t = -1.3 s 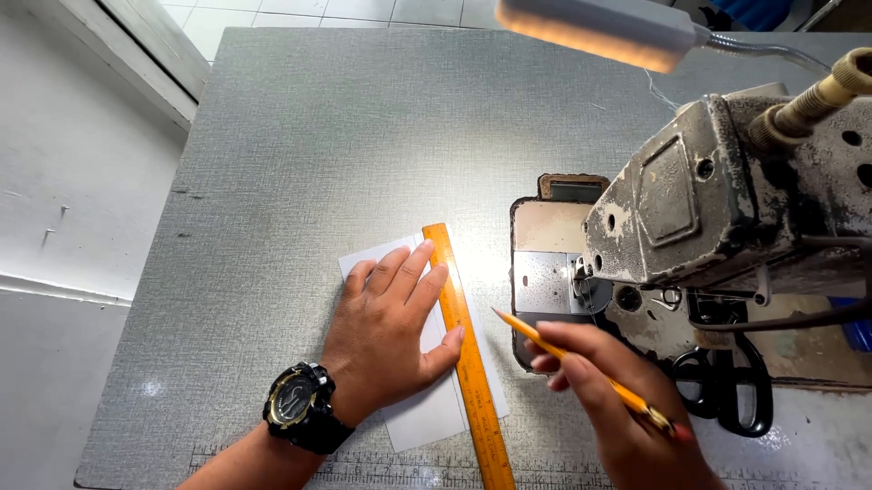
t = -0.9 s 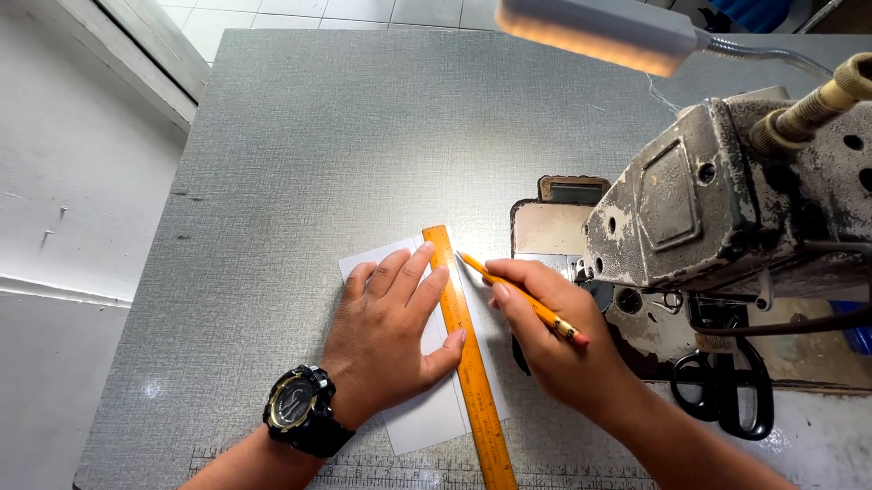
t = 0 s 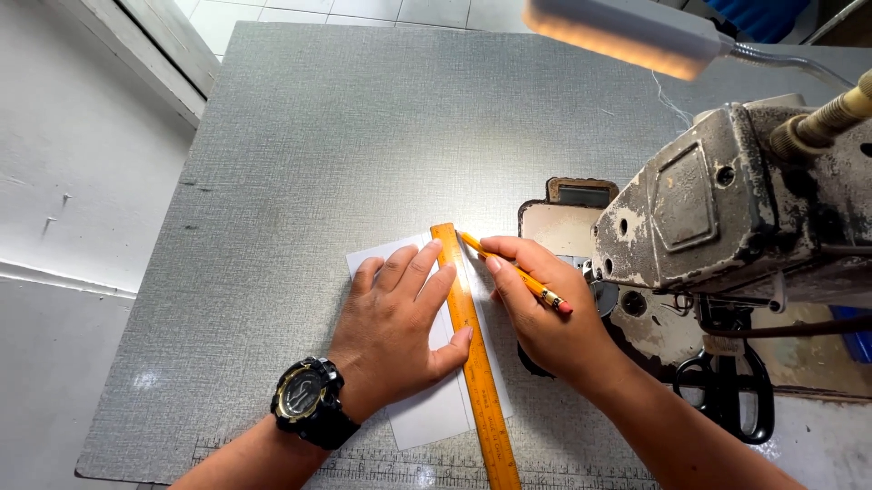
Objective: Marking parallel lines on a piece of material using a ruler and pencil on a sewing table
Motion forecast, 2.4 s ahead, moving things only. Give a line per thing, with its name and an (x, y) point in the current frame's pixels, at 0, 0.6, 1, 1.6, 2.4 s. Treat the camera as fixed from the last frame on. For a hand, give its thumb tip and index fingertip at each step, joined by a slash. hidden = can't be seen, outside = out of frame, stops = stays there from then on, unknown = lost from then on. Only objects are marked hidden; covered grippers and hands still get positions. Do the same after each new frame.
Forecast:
yellow pencil: (516, 274) hidden hidden hidden outside
orange wooden ruler: (476, 359) (481, 363) (486, 339) (621, 331) (827, 319)
left hand: (468, 333)/(451, 272) (472, 330)/(455, 274) (490, 357)/(470, 295) (498, 466)/(471, 359) (417, 422)/(415, 409)
right hand: (496, 265)/(478, 253) outside/(569, 478) unknown

